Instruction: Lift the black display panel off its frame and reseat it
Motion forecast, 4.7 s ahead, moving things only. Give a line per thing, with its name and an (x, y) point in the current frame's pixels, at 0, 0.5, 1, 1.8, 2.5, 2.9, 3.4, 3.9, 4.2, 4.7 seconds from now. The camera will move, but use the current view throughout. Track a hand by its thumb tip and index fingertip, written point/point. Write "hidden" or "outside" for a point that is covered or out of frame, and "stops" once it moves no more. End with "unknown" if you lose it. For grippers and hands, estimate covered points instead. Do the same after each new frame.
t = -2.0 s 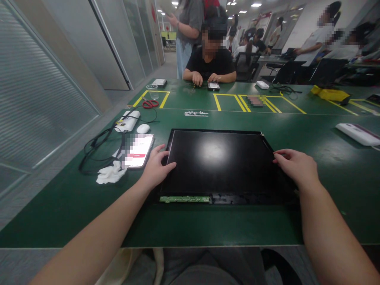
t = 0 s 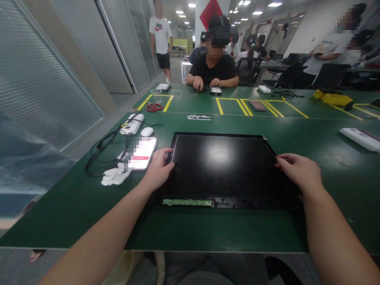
black display panel: (224, 165) (224, 165) (224, 165) (222, 162) (221, 160) stops
left hand: (173, 163)/(172, 151) (177, 166)/(176, 154) (173, 164)/(174, 152) (170, 160)/(174, 151) (171, 157)/(162, 150) (175, 155)/(168, 147) (176, 153)/(175, 145) (176, 150)/(179, 144) (176, 156)/(184, 144) (174, 163)/(182, 144)

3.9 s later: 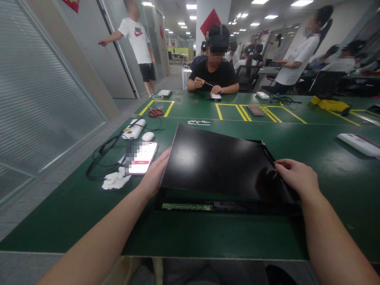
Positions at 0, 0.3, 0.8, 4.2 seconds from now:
black display panel: (221, 162) (221, 162) (220, 163) (308, 152)
left hand: (176, 155)/(179, 149) (176, 161)/(183, 149) (174, 168)/(182, 149) (182, 169)/(184, 169)
right hand: (276, 165)/(275, 166) (276, 165)/(275, 166) (276, 165)/(274, 166) (330, 166)/(334, 163)

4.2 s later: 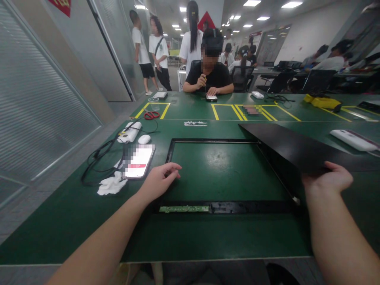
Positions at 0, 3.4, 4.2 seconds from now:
black display panel: (303, 149) (295, 148) (284, 141)
left hand: (179, 172)/(181, 171) (182, 182)/(185, 173) (181, 170)/(179, 165)
right hand: (324, 162)/(328, 159) (302, 164)/(306, 156) (319, 159)/(323, 152)

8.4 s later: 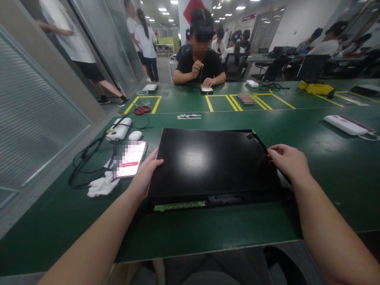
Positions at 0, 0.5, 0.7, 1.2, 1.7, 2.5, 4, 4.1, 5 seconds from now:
left hand: (165, 160)/(165, 145) (167, 161)/(168, 147) (169, 162)/(168, 148) (168, 160)/(162, 152) (168, 158)/(162, 152) (166, 158)/(161, 151) (167, 163)/(163, 158) (166, 164)/(163, 159) (167, 166)/(164, 163)

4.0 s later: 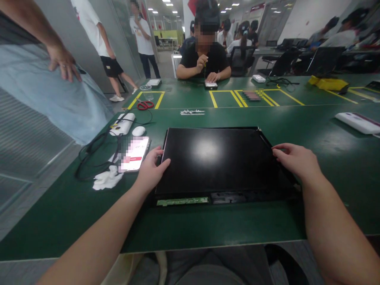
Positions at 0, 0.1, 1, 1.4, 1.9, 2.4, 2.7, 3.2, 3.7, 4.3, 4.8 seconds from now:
left hand: (170, 159)/(166, 154) (169, 160)/(166, 155) (170, 162)/(167, 159) (171, 163)/(169, 158) (172, 165)/(171, 156) (169, 162)/(168, 154) (170, 163)/(170, 153) (165, 161)/(169, 153) (165, 161)/(170, 155) (162, 159)/(170, 153) (163, 155)/(159, 148)
right hand: (274, 150)/(272, 151) (274, 150)/(273, 152) (274, 150)/(273, 151) (274, 150)/(273, 151) (274, 150)/(273, 151) (274, 148)/(272, 148) (272, 151)/(272, 151) (270, 154)/(269, 151) stops

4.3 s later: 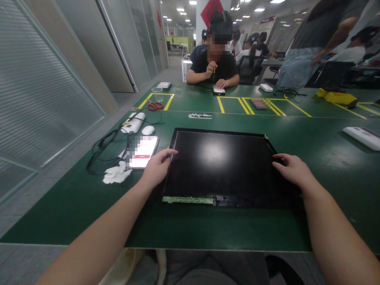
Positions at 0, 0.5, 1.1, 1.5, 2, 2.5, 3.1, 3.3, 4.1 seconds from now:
black display panel: (224, 163) (225, 162) (224, 160) (223, 159) (223, 158) (222, 158) (221, 159) (220, 160) (220, 155)
left hand: (170, 159)/(177, 153) (171, 155)/(168, 148) (175, 156)/(167, 147) (179, 155)/(172, 148) (179, 153)/(174, 147) (180, 155)/(178, 148) (178, 152)/(183, 147) (178, 156)/(181, 148) (167, 151)/(171, 143)
right hand: (272, 162)/(272, 158) (272, 162)/(272, 159) (272, 161)/(272, 158) (272, 162)/(272, 158) (273, 161)/(272, 158) (273, 162)/(272, 158) (272, 161)/(271, 158) (272, 161)/(271, 156) (280, 152)/(278, 151)

